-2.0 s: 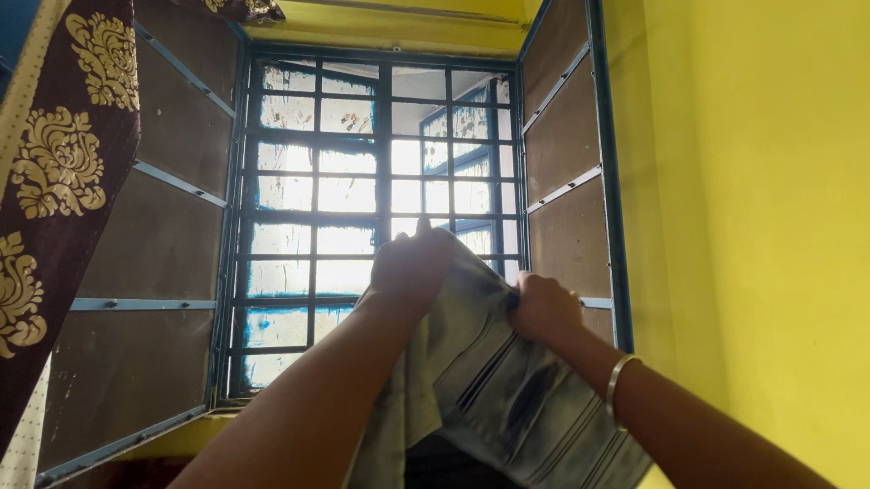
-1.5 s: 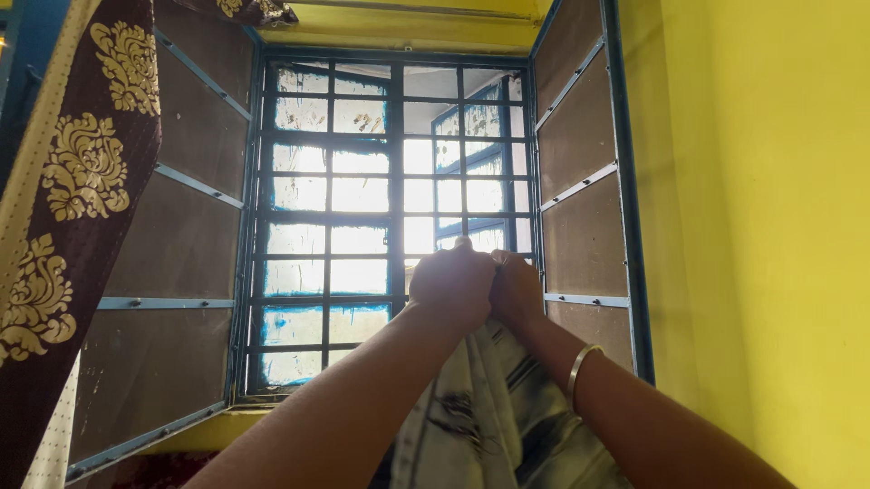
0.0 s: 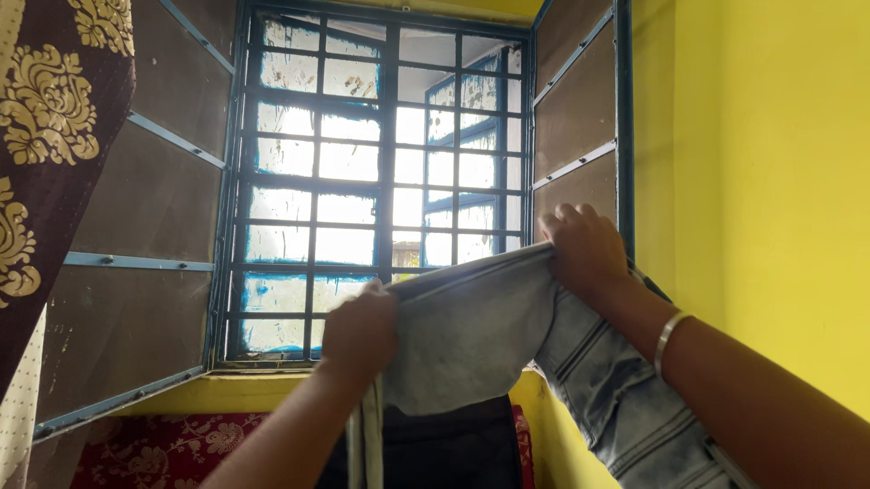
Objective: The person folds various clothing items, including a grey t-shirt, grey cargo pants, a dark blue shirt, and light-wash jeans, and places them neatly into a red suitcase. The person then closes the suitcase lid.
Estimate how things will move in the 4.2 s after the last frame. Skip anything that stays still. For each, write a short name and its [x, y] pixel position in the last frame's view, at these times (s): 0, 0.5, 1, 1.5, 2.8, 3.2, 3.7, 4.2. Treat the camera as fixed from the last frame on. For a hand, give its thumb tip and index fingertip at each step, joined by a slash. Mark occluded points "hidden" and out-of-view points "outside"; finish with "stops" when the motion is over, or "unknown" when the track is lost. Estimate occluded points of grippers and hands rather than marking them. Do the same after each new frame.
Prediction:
light-wash jeans: [483, 333] [463, 380] [449, 472] outside outside outside outside outside
left hand: [378, 316]/[381, 313] [335, 327]/[341, 329] [319, 401]/[325, 403] [330, 486]/outside outside outside outside outside
right hand: [564, 246]/[553, 235] [580, 344]/[579, 335] [545, 465]/[549, 441] outside outside outside outside outside

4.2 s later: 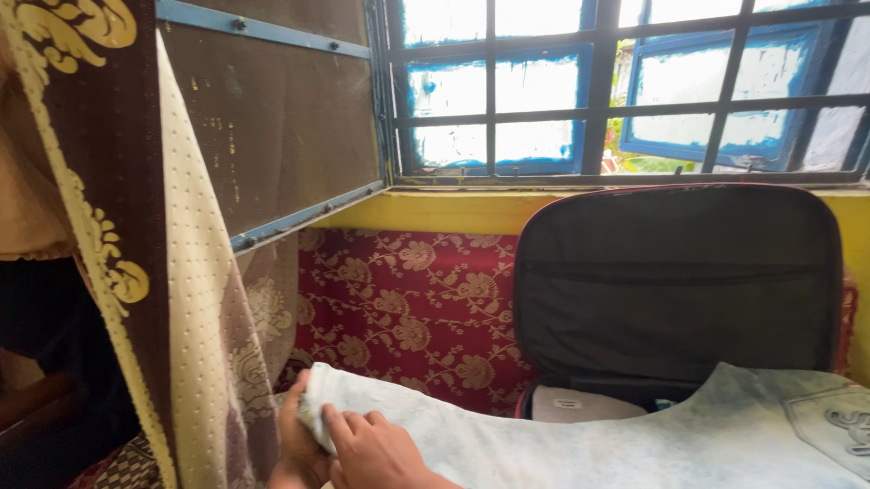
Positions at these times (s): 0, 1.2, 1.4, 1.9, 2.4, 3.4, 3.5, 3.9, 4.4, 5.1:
light-wash jeans: [598, 452] [593, 450] [592, 452] [584, 452] [589, 452] [594, 449] [597, 453] [604, 445] [616, 463] [607, 465]
left hand: [301, 371]/[347, 375] [318, 376]/[347, 396] [321, 386]/[340, 402] [332, 417]/[336, 424] [335, 443]/[335, 444] [309, 394]/[300, 376] [308, 392]/[303, 388] [305, 396]/[299, 400] [314, 407]/[275, 396] [302, 409]/[275, 413]
right hand: [327, 459]/[332, 412] [347, 438]/[330, 406] [347, 446]/[319, 421] [353, 469]/[320, 457] [363, 420]/[348, 409] outside/[397, 449] outside/[436, 465] [554, 487]/[533, 476] outside/[693, 469] [774, 456]/[773, 462]

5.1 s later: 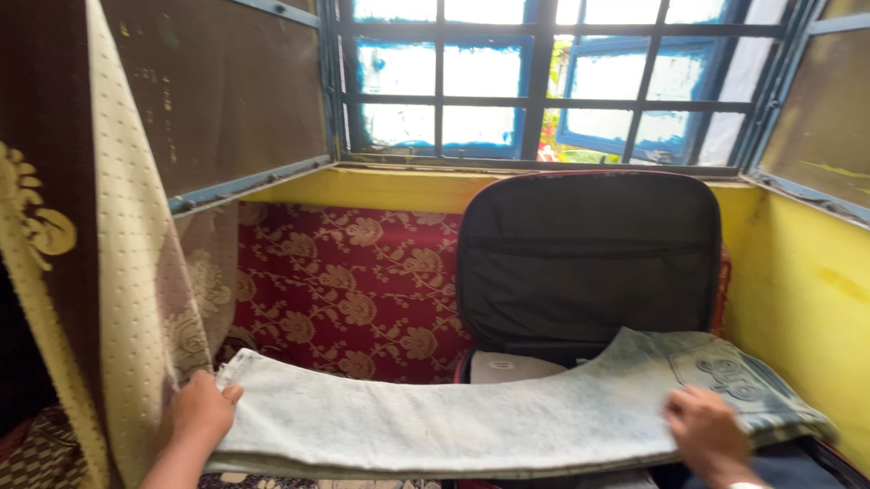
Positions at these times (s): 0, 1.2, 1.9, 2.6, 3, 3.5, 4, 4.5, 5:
light-wash jeans: [537, 421] [507, 413] [508, 413] [522, 415] [517, 409] [523, 408] [526, 415] [531, 416] [580, 404]
left hand: [246, 387]/[215, 392] [243, 381]/[260, 385] [254, 408]/[258, 417] [255, 388]/[245, 395] [235, 366]/[223, 381] [224, 372]/[207, 395] [244, 357]/[234, 378] [309, 334]/[302, 359] [480, 372]/[472, 384]
right hand: [669, 406]/[669, 411] [263, 463]/[248, 411] [276, 427]/[253, 398] [319, 455]/[297, 414] [483, 440]/[460, 422] [512, 437]/[498, 415] [525, 388]/[546, 378] [397, 370]/[387, 387] [487, 365]/[479, 384]

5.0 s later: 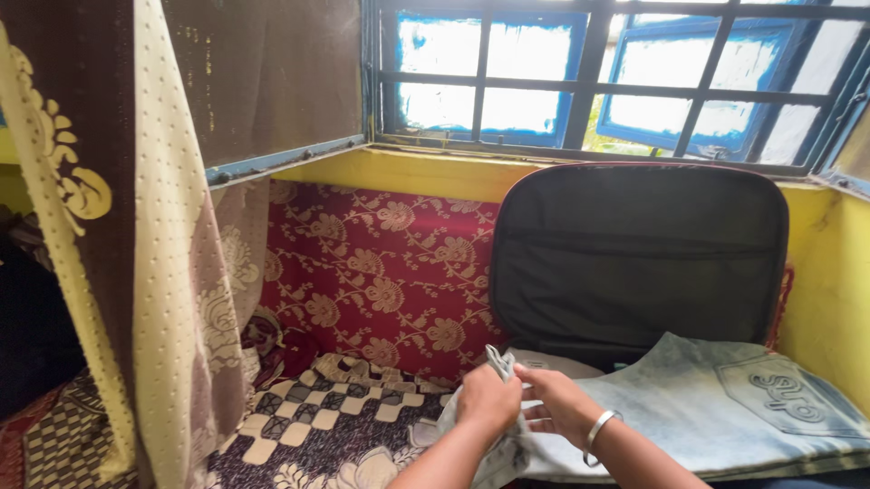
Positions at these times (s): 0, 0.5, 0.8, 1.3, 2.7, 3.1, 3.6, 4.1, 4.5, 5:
light-wash jeans: [625, 418] [641, 420] [640, 418] [642, 423] [705, 412] [687, 413] [672, 412] [686, 415] [672, 415] [648, 413]
left hand: [513, 375]/[504, 387] [436, 416]/[423, 433] [428, 410]/[422, 432] [441, 440]/[430, 443] [576, 373]/[558, 348] [557, 401]/[500, 384] [542, 393]/[525, 411] [551, 421]/[515, 419] [562, 412]/[541, 410] [547, 326]/[535, 340]
right hand: [520, 367]/[510, 388] [512, 417]/[542, 407] [518, 385]/[516, 379] [538, 424]/[544, 390] [653, 393]/[637, 418] [640, 415]/[620, 429] [605, 404]/[592, 417] [584, 407]/[588, 370] [584, 432]/[576, 415] [554, 407]/[548, 400]

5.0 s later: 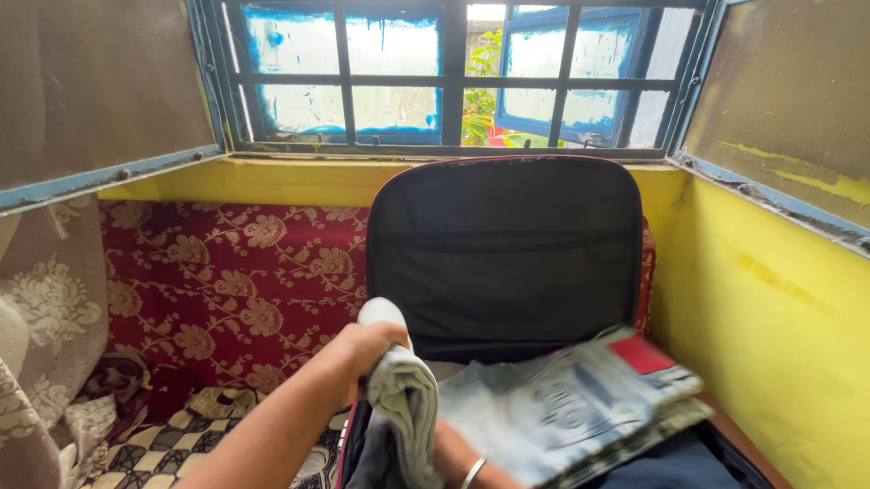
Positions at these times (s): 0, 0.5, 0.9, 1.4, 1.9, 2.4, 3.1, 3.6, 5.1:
light-wash jeans: [523, 414] [545, 416] [536, 405] [542, 416] [549, 408] [572, 397] [614, 382] [619, 377] [457, 396]
left hand: [408, 341]/[405, 355] [488, 476]/[486, 436] [479, 447]/[478, 395] [475, 464]/[467, 439] [462, 403]/[453, 416] [551, 361]/[547, 364] [580, 372]/[556, 394] [596, 364]/[561, 359] [430, 405]/[401, 327]
right hand: [442, 419]/[440, 411] [537, 380]/[525, 410] [516, 407]/[506, 423] [533, 439]/[536, 397] [506, 425]/[513, 414] [597, 375]/[594, 369] [677, 382]/[681, 394] [689, 386]/[707, 396] [496, 400]/[521, 368]

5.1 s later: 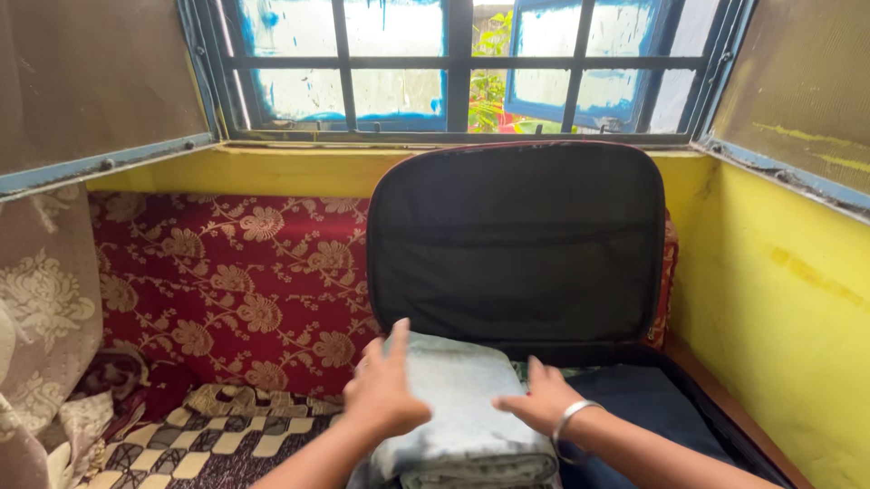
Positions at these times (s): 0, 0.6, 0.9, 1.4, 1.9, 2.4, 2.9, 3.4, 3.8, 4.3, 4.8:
light-wash jeans: [459, 405] [457, 398] [460, 411] [461, 421] [459, 422] [456, 424] [456, 412] [455, 416] [468, 413] stops
left hand: [429, 417]/[397, 331] [466, 406]/[439, 374] [464, 398]/[434, 377] [464, 407]/[437, 374] [457, 408]/[443, 377] [471, 428]/[439, 384] [460, 433]/[443, 398] [482, 462]/[468, 411] [464, 418]/[447, 390] [435, 358]/[413, 351] [413, 356]/[414, 348]
right hand: [502, 408]/[528, 371] [468, 404]/[473, 374] [470, 401]/[477, 378] [470, 405]/[492, 378] [476, 436]/[487, 396] [479, 440]/[489, 401] [497, 422]/[498, 396] [500, 442]/[499, 411] [552, 386]/[560, 398] [666, 310]/[675, 307] [654, 275]/[662, 279]

